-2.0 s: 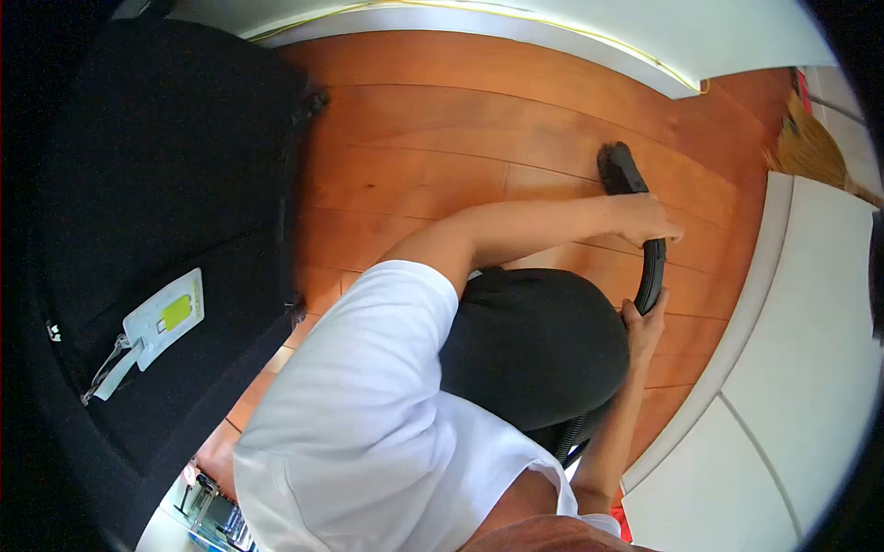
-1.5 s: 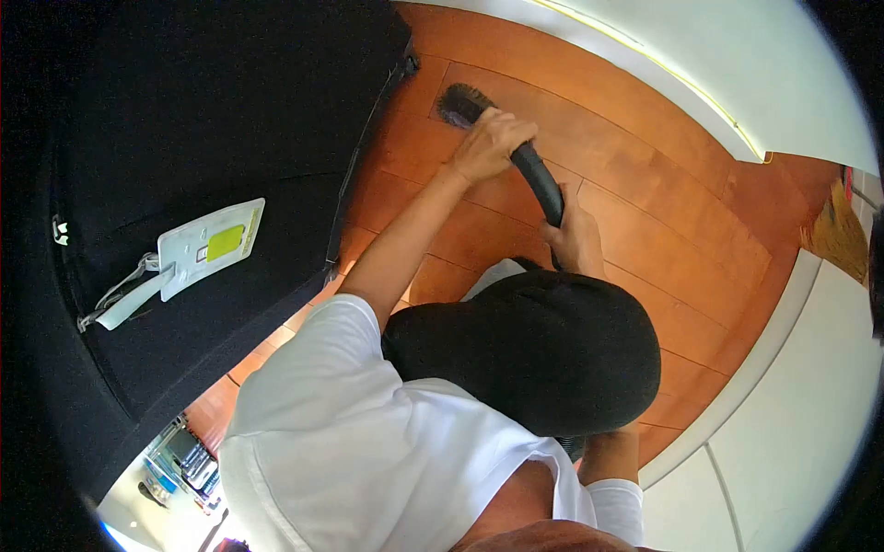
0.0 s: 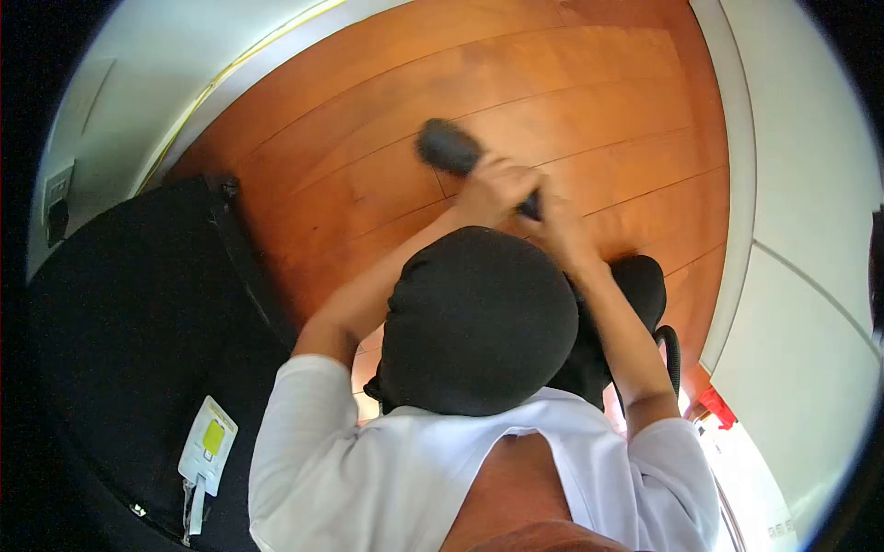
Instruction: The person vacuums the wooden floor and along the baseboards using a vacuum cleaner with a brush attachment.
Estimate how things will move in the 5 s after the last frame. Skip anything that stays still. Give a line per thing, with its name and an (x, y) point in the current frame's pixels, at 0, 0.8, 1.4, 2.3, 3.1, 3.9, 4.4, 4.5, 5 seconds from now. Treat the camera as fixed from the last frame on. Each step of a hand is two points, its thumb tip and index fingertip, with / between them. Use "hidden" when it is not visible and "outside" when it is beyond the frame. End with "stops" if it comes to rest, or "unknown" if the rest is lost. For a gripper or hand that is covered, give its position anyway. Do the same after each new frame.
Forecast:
black vacuum hose with brush attachment: (495, 177) (688, 184) (720, 242) (675, 350) (695, 284) (644, 238) (590, 290) (549, 242) (513, 319)
left hand: (532, 191)/(539, 181) (590, 183)/(625, 154) (533, 179)/(548, 139) (655, 189)/(661, 162) (708, 478)/(720, 464) outside (576, 505)/(575, 491) (580, 508)/(579, 494) (565, 516)/(559, 504)
right hand: (517, 213)/(538, 182) (675, 219)/(677, 221) (706, 251)/(708, 255) (652, 367)/(658, 363) (689, 320)/(694, 304) (643, 271)/(645, 265) (609, 326)/(610, 317) (572, 273)/(576, 275) (547, 347)/(542, 331)

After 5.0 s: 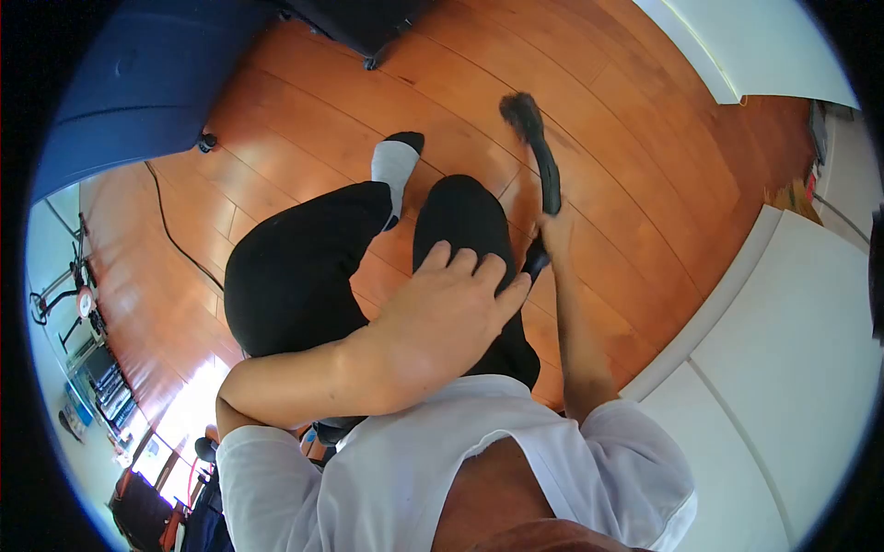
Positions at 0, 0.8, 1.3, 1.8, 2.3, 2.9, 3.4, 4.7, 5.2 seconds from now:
black vacuum hose with brush attachment: (546, 163) (464, 81) (618, 186) (529, 63) (681, 200) (533, 211) (498, 190) (338, 73) (297, 61)
left hand: (487, 330)/(514, 281) (477, 332)/(502, 285) (482, 324)/(513, 273) (487, 338)/(524, 284) (480, 305)/(516, 259) (482, 279)/(468, 257) (386, 283)/(380, 242) (226, 229)/(228, 185) (235, 236)/(236, 206)
right hand: (538, 213)/(545, 201) (467, 119)/(474, 106) (602, 229)/(609, 224) (524, 92)/(528, 84) (658, 225)/(659, 227) (535, 255)/(538, 234) (508, 230)/(513, 215) (351, 105)/(362, 87) (310, 85)/(317, 74)

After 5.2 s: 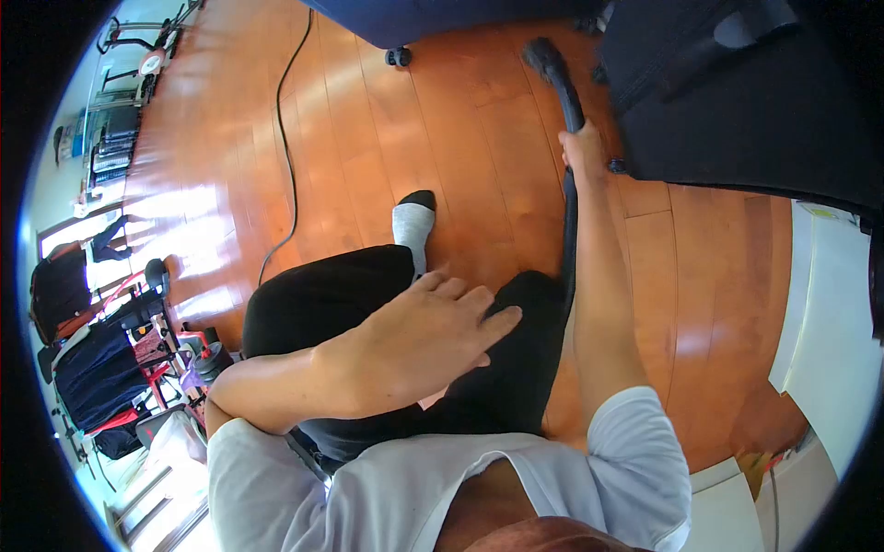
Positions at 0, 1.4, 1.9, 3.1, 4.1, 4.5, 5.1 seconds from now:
black vacuum hose with brush attachment: (569, 99) (481, 85) (466, 104) (543, 152) (530, 186) (576, 239) (560, 212)
left hand: (476, 356)/(493, 317) (439, 357)/(471, 311) (425, 356)/(455, 309) (441, 353)/(465, 310) (421, 340)/(443, 295) (421, 353)/(447, 306) (433, 354)/(459, 310)
right hand: (562, 136)/(572, 128) (494, 120)/(503, 114) (482, 130)/(489, 124) (548, 195)/(561, 184) (541, 228)/(554, 218) (572, 287)/(587, 280) (560, 261)/(573, 252)

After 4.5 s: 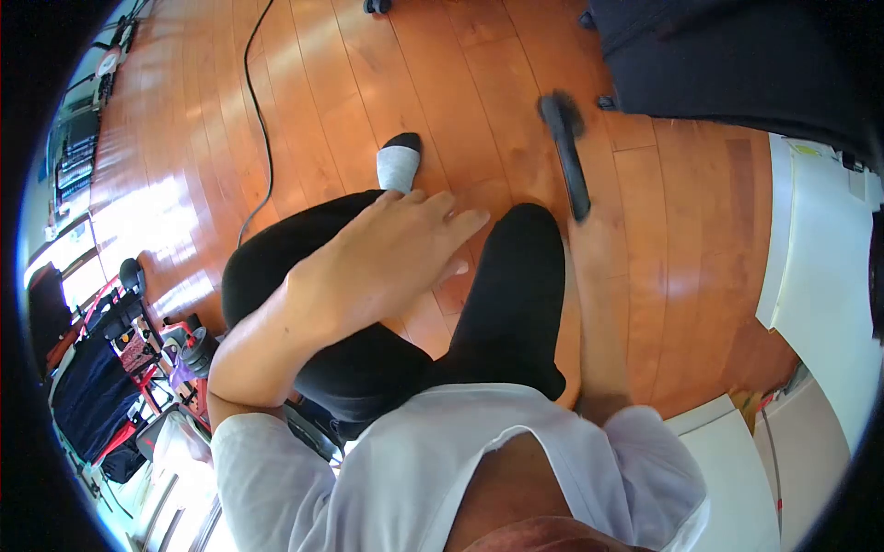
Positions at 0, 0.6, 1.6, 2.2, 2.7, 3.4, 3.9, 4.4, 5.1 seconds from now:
black vacuum hose with brush attachment: (572, 168) (555, 142) (571, 93) (573, 128) (580, 328) (550, 319) (400, 262) (407, 269) (446, 269)
left hand: (454, 268)/(478, 215) (465, 270)/(488, 221) (556, 87)/(573, 53) (499, 31)/(503, 4) (499, 43)/(500, 2) (491, 42)/(493, 20) (497, 38)/(507, 12) (385, 240)/(385, 275) (454, 264)/(447, 293)
right hand: (571, 215)/(584, 209) (557, 189)/(570, 181) (563, 133)/(583, 130) (568, 166)/(586, 158) (546, 346)/(565, 353) (535, 312)/(539, 322) (403, 283)/(408, 282) (411, 295)/(421, 301) (268, 452)/(276, 458)

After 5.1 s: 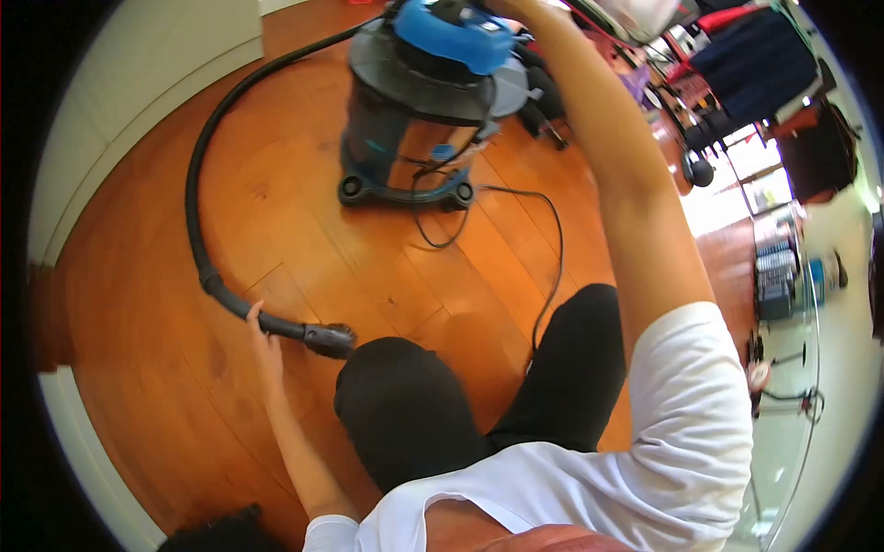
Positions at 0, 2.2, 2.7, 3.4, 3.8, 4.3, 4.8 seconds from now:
black vacuum hose with brush attachment: (274, 326) hidden (341, 271) (342, 270) (340, 268) (389, 241) (425, 226)
blue canister vacuum cleaner: (425, 110) hidden (601, 269) (595, 280) stops
black power cord: (559, 241) (559, 241) (559, 241) (539, 418) (590, 384) (680, 369) (685, 381)

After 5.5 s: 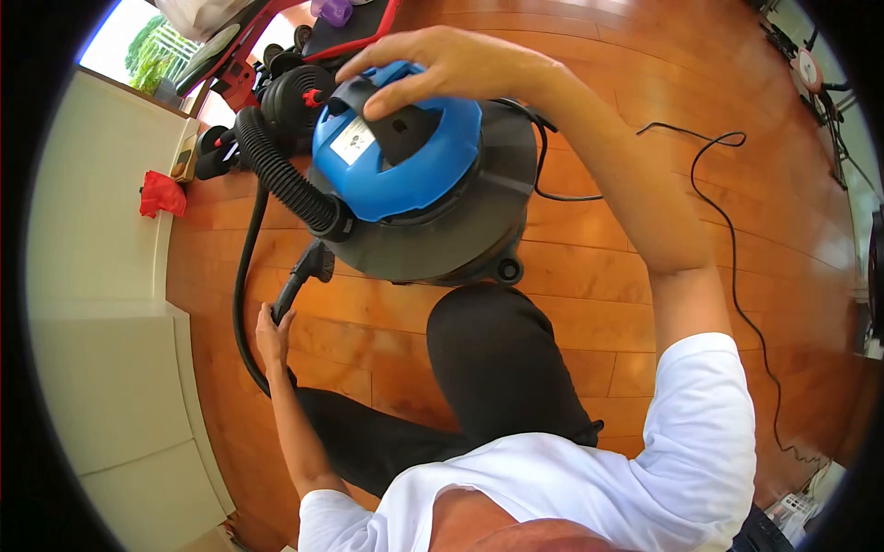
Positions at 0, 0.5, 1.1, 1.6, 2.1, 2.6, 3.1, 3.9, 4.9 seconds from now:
black vacuum hose with brush attachment: (287, 294) (289, 293) (291, 286) (376, 253) (484, 213) (444, 208) (365, 288) (282, 350) (300, 405)
blue canister vacuum cleaner: (421, 179) (431, 182) (570, 184) (688, 276) (740, 361) (742, 398) (592, 443) hidden hidden
left hand: (291, 310)/(275, 312) (290, 308)/(277, 306) (289, 304)/(277, 303) (371, 270)/(353, 256) (475, 233)/(464, 212) (442, 220)/(453, 204) (368, 290)/(375, 291) (289, 355)/(281, 345) (293, 403)/(289, 403)
right hand: (370, 114)/(352, 74) (356, 100)/(361, 97) (587, 74)/(566, 59) (786, 216)/(778, 184) (837, 365)/(844, 346) (827, 418)/(837, 406) (389, 217)/(330, 184) (303, 349)/(297, 338) (323, 411)/(311, 394)

